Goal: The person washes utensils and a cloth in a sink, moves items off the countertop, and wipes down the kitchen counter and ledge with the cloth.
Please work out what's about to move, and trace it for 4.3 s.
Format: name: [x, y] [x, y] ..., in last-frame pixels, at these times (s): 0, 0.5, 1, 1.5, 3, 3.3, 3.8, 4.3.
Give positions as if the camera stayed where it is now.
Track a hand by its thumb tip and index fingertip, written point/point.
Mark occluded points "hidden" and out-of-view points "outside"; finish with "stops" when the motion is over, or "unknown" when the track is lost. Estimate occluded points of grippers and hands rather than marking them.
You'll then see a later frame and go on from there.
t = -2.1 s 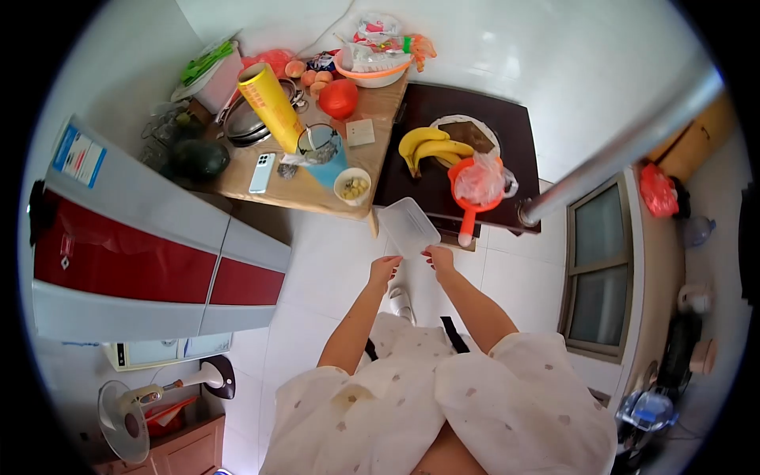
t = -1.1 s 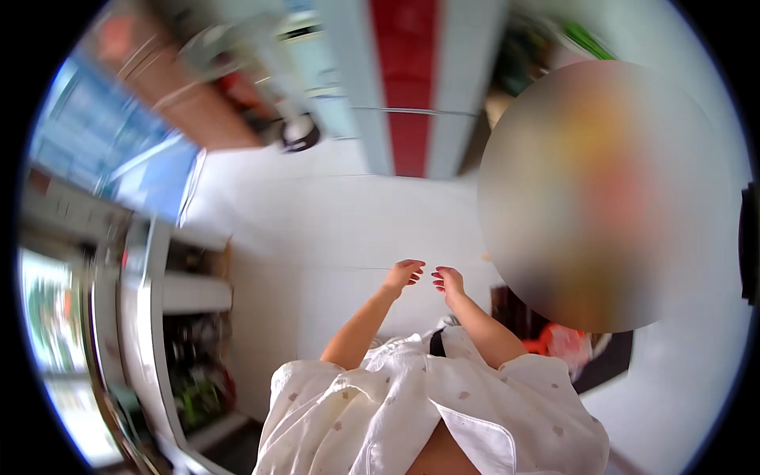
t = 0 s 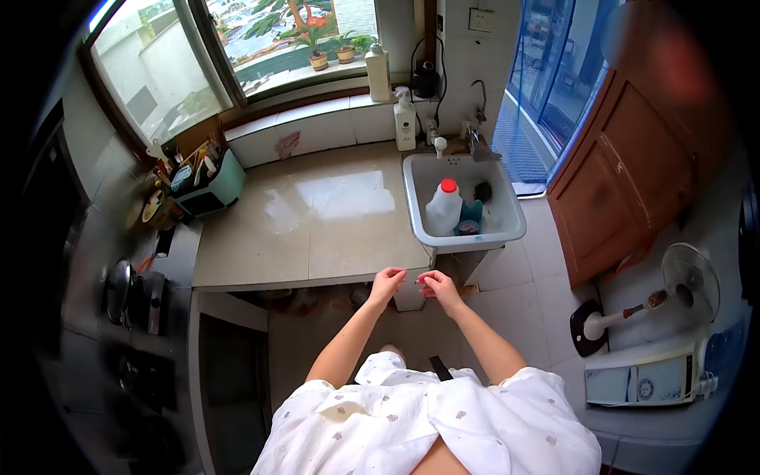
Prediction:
cream pump bottle: [378, 74] [378, 74] [375, 64] [399, 68] hidden hidden hidden hidden
left hand: [402, 271]/[403, 272] [369, 110]/[352, 111] [384, 71]/[364, 72] [391, 66]/[388, 66] outside unknown
right hand: [425, 278]/[419, 277] [445, 225]/[441, 225] [457, 228]/[453, 230] [466, 231]/[461, 233] outside outside outside outside

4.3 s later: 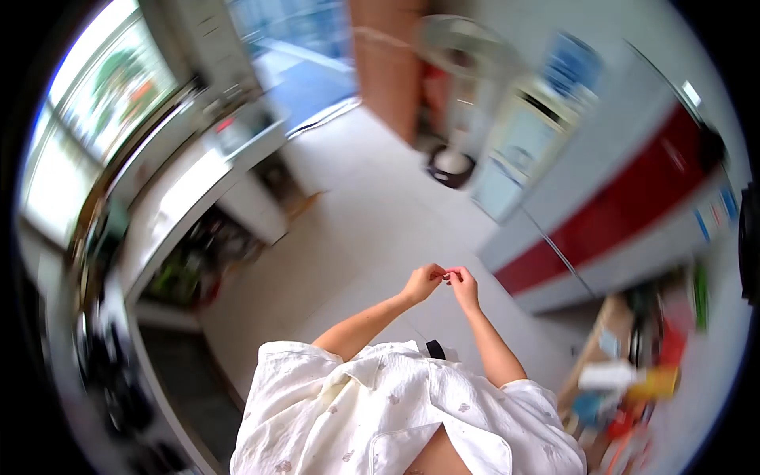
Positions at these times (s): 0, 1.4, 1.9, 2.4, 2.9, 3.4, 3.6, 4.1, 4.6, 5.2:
white pump bottle: [196, 111] [196, 111] [196, 111] [195, 110] [185, 128] [165, 141] [162, 147] [188, 125] [279, 103] [431, 99]
left hand: [438, 277]/[440, 273] [191, 176]/[186, 174] [197, 178]/[187, 171] [196, 178]/[186, 170] [194, 175]/[184, 172] [177, 195]/[174, 196] [171, 201]/[168, 202] [178, 177]/[178, 174] [274, 129]/[275, 113] [412, 117]/[414, 101]
right hand: [449, 271]/[445, 269] [198, 138]/[207, 128] [191, 116]/[201, 101] [190, 115]/[197, 104] [182, 130]/[186, 119] [167, 145]/[167, 134] [163, 153]/[164, 141] [183, 133]/[192, 118] [272, 112]/[288, 100] [417, 95]/[444, 98]

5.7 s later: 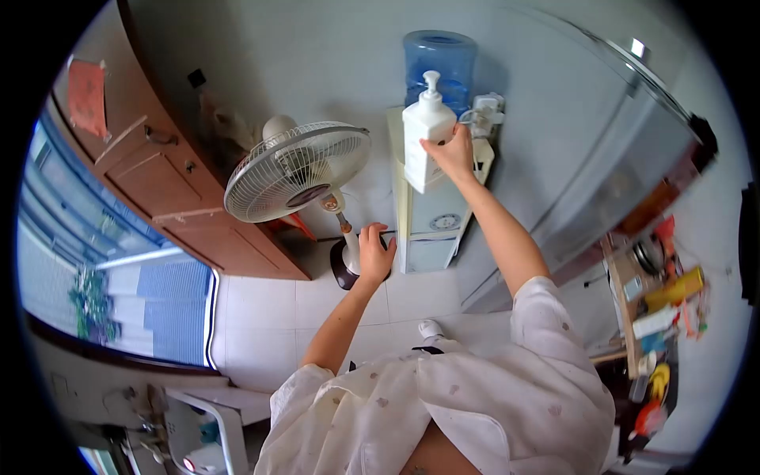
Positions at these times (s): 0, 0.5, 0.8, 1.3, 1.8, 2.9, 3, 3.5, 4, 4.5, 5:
white pump bottle: [427, 139] [421, 111] [412, 105] hidden hidden hidden hidden hidden hidden hidden hidden
pink and white cloth: outside outside outside outside outside outside outside outside outside outside [133, 474]
left hand: [389, 239]/[381, 228] [390, 212]/[384, 204] [364, 245]/[355, 238] outside outside outside outside outside outside outside [136, 472]/[129, 470]
right hand: [420, 142]/[448, 127] [412, 115]/[437, 104] [398, 124]/[419, 103] [247, 464]/[243, 466] outside outside stops

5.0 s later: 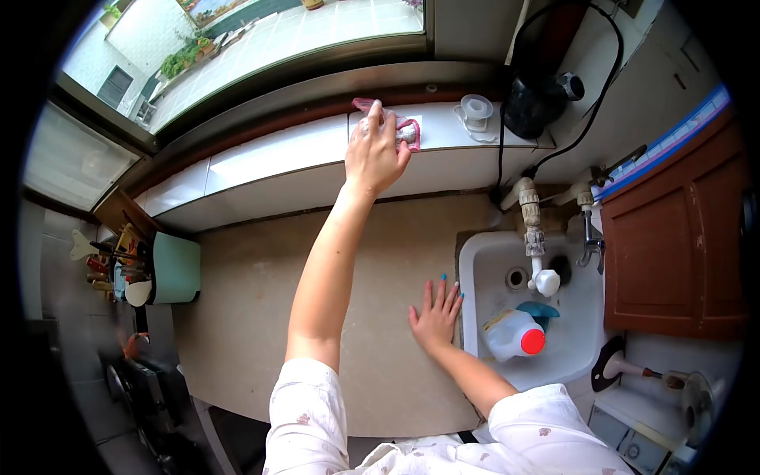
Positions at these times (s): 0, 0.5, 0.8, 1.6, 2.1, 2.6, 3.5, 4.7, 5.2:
pink and white cloth: [387, 126] [277, 147] [308, 139] [228, 163] [164, 189] [181, 178] [162, 201] [238, 166] [185, 193]
left hand: [402, 141]/[392, 110] [288, 149]/[271, 139] [316, 144]/[304, 128] [239, 168]/[229, 153] [172, 187]/[161, 184] [189, 177]/[177, 169] [170, 196]/[157, 202] [240, 164]/[233, 150] [188, 189]/[182, 181]

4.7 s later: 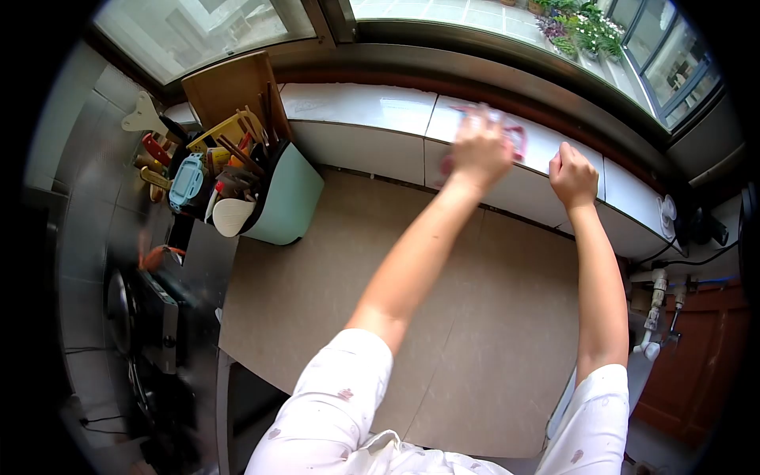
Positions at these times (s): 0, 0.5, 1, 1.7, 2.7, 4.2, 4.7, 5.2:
pink and white cloth: [489, 133] [392, 117] [335, 112] [395, 118] [478, 145] [365, 155] [441, 251] [397, 352]
left hand: [497, 134]/[492, 112] [398, 116]/[390, 101] [319, 114]/[298, 114] [399, 116]/[389, 101] [491, 143]/[483, 126] [364, 153]/[344, 152] [444, 257]/[443, 234] [398, 356]/[387, 336]
right hand: [558, 154]/[561, 158] [560, 155]/[563, 160] [560, 157]/[563, 162] [559, 157]/[562, 161] [558, 158]/[562, 160] [558, 156]/[562, 159] [558, 156]/[562, 160] [514, 363]/[536, 351]

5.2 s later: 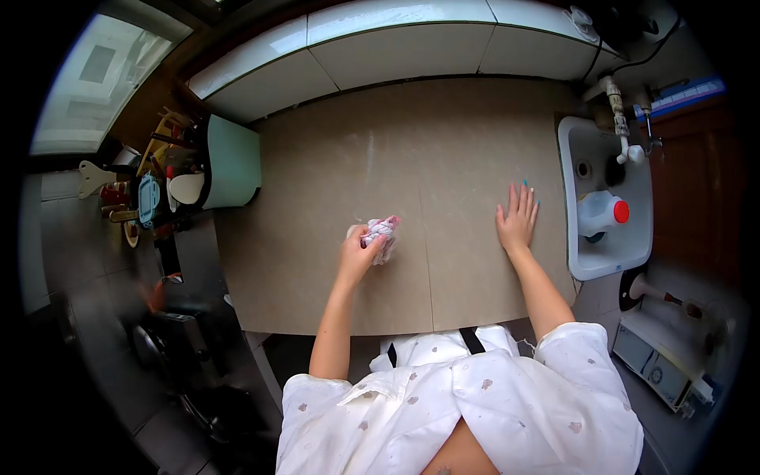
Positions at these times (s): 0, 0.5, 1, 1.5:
pink and white cloth: [379, 237] [373, 231] [433, 206] [390, 206]
left hand: [380, 240]/[364, 228] [385, 220]/[356, 203] [451, 228]/[443, 197] [417, 215]/[393, 193]

